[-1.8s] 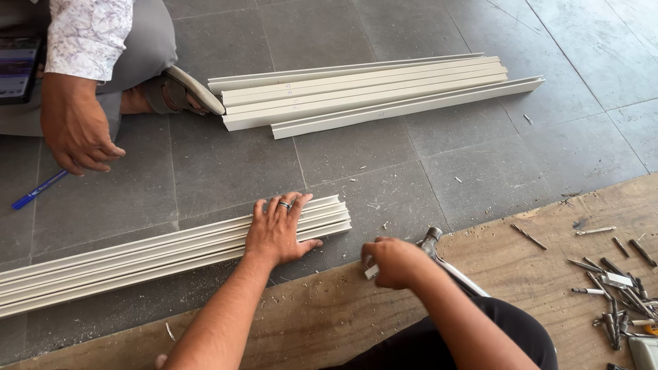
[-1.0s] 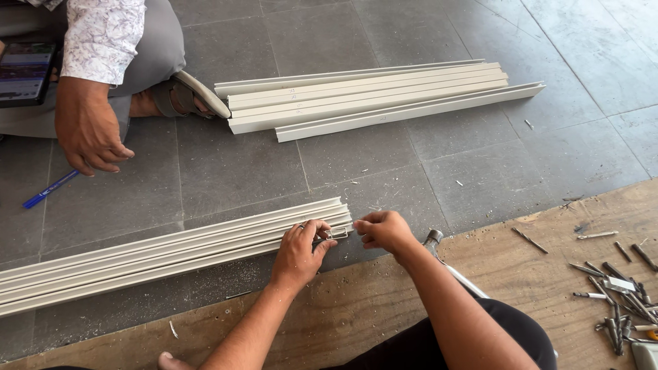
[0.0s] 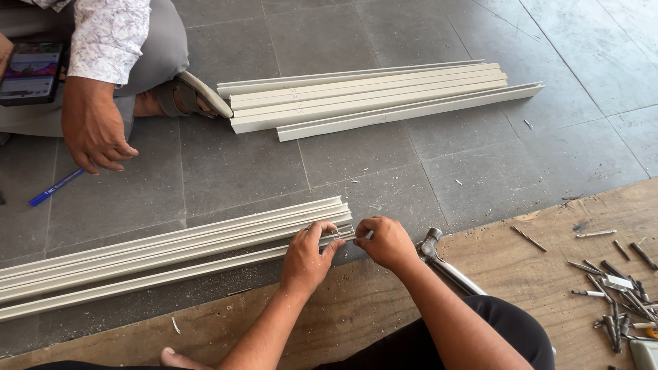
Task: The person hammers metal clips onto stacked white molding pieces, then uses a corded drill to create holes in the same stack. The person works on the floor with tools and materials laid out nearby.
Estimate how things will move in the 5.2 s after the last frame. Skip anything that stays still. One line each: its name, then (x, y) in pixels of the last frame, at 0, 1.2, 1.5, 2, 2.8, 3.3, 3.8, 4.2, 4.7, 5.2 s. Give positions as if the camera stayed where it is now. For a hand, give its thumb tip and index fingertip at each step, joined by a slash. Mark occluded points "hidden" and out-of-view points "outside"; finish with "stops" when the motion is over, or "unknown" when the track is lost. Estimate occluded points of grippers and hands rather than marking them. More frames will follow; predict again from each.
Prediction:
ball-peen hammer: (446, 266) (446, 266) (446, 266) (446, 266) (446, 266) (446, 266) (442, 264) (401, 233) (414, 248) (370, 236)
small metal clip: (342, 234) (343, 242) (344, 243) (345, 244) (338, 247) (341, 245) (342, 245) (342, 244) (338, 247) (334, 248)
long white molding piece: (175, 274) (187, 277) (190, 279) (191, 278) (185, 281) (182, 281) (184, 281) (182, 280) (175, 286) (175, 284)
left hand: (345, 242)/(331, 228) (345, 252)/(338, 241) (345, 252)/(341, 240) (345, 252)/(340, 241) (345, 252)/(339, 238) (343, 252)/(337, 241) (344, 251)/(340, 242) (343, 251)/(339, 241) (344, 251)/(339, 239) (342, 252)/(329, 246)
right hand: (357, 242)/(361, 234) (366, 225)/(371, 217) (368, 223)/(373, 214) (410, 221)/(418, 214) (342, 246)/(343, 239) (359, 238)/(358, 224) (433, 266)/(441, 252) (382, 224)/(386, 220) (363, 234)/(371, 219) (346, 244)/(363, 240)

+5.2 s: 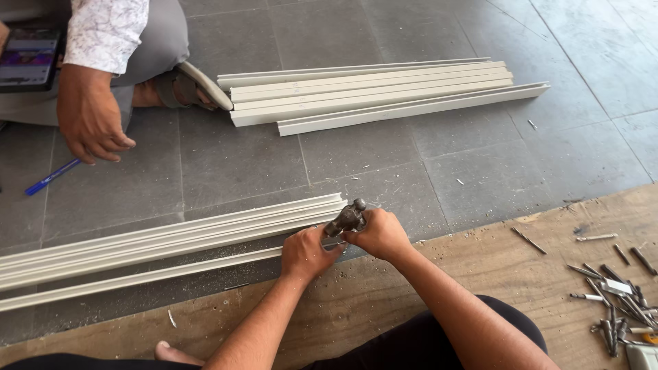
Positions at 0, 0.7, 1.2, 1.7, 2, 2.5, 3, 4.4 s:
ball-peen hammer: (368, 228) (392, 227) (400, 228) (401, 227) (396, 231) (392, 233) (381, 232) (372, 226)
right hand: (345, 238)/(362, 234) (360, 220)/(368, 222) (366, 219)/(375, 221) (367, 220)/(375, 222) (360, 229)/(368, 229) stops

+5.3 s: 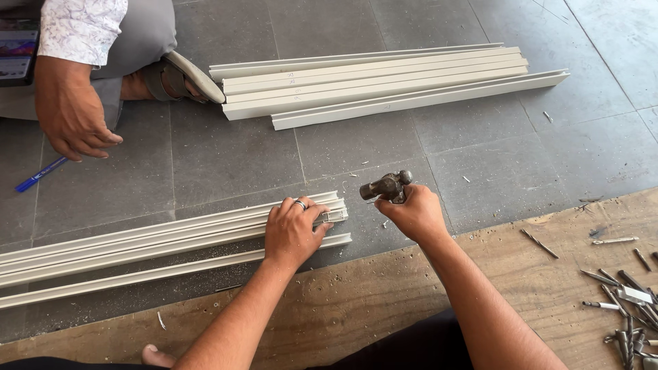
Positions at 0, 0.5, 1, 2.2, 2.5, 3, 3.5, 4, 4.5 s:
ball-peen hammer: (403, 206) (399, 206) (400, 207) (395, 208) (391, 209) (381, 208) (389, 202) (410, 230) (376, 210)
left hand: (329, 228)/(323, 213) (335, 229)/(326, 216) (339, 225)/(334, 208) stops
right hand: (381, 204)/(394, 209) (379, 207)/(391, 211) (378, 208)/(389, 211) (375, 209)/(386, 212) (369, 211)/(384, 217) (359, 211)/(376, 216) (364, 193)/(380, 202) (361, 200)/(374, 193) (354, 212)/(369, 217)

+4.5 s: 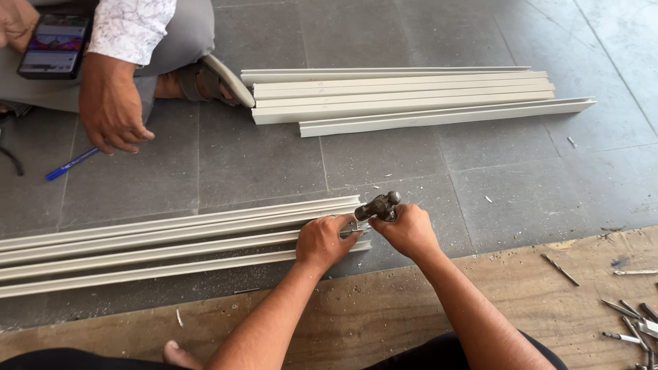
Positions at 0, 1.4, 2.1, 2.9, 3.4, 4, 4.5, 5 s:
ball-peen hammer: (396, 223) (416, 220) (385, 227) (382, 224) (382, 222) (425, 229) stops
small metal clip: (354, 228) (353, 227) (348, 230) (344, 228) (342, 227) (351, 241) (355, 227) (359, 227)
long white molding piece: (188, 251) (187, 250) (188, 249) (191, 250) (190, 250) (194, 272) stops
left hand: (359, 235)/(353, 218) (360, 234)/(355, 219) (355, 234)/(343, 223) (357, 230)/(345, 220) (358, 232)/(347, 217) (355, 247)/(343, 233) (352, 237)/(347, 223) (357, 236)/(349, 219)
right hand: (374, 224)/(388, 230) (381, 205)/(392, 203) (361, 226)/(375, 221) (360, 223)/(374, 223) (361, 220)/(370, 223) (394, 205)/(404, 210) stops

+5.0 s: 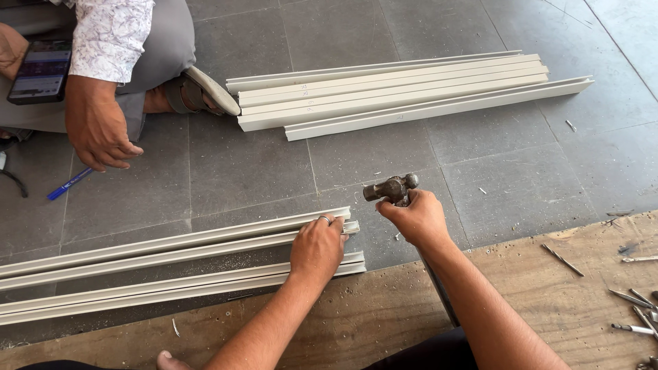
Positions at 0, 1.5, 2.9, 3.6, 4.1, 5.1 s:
ball-peen hammer: (412, 228) (397, 236) (413, 233) (381, 223) (380, 226) (374, 234)
right hand: (381, 208)/(392, 213) (365, 226)/(376, 228) (368, 219)/(386, 217) (358, 229)/(373, 233) (356, 231)/(371, 235) (348, 235)/(369, 232)

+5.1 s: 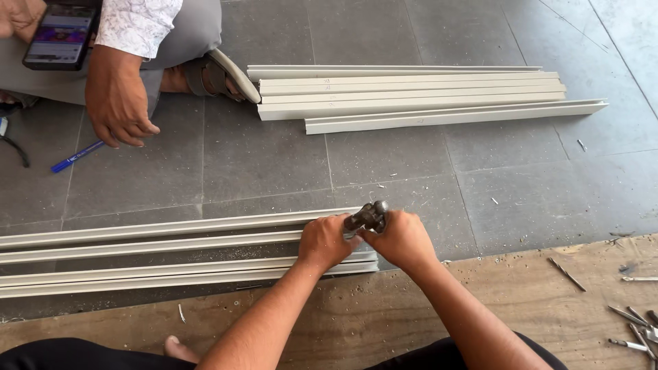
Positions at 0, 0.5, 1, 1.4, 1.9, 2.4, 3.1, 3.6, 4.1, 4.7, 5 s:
ball-peen hammer: (388, 232) (385, 229) (421, 212) (419, 212) (414, 213) (413, 214) (401, 219) (398, 223) (404, 219) (423, 240) (398, 223)
long white molding piece: (188, 226) (188, 226) (188, 226) (198, 234) (202, 234) (202, 234) (198, 235) (198, 234) (197, 233) (193, 235) (191, 235)
right hand: (362, 232)/(382, 230) (367, 227)/(380, 229) (397, 208)/(409, 213) (397, 210)/(408, 216) (395, 211)/(404, 216) (393, 212)/(403, 219) (378, 221)/(392, 226) (375, 226)/(390, 231) (375, 215)/(391, 221) (375, 218)/(392, 212) (370, 223)/(382, 221)

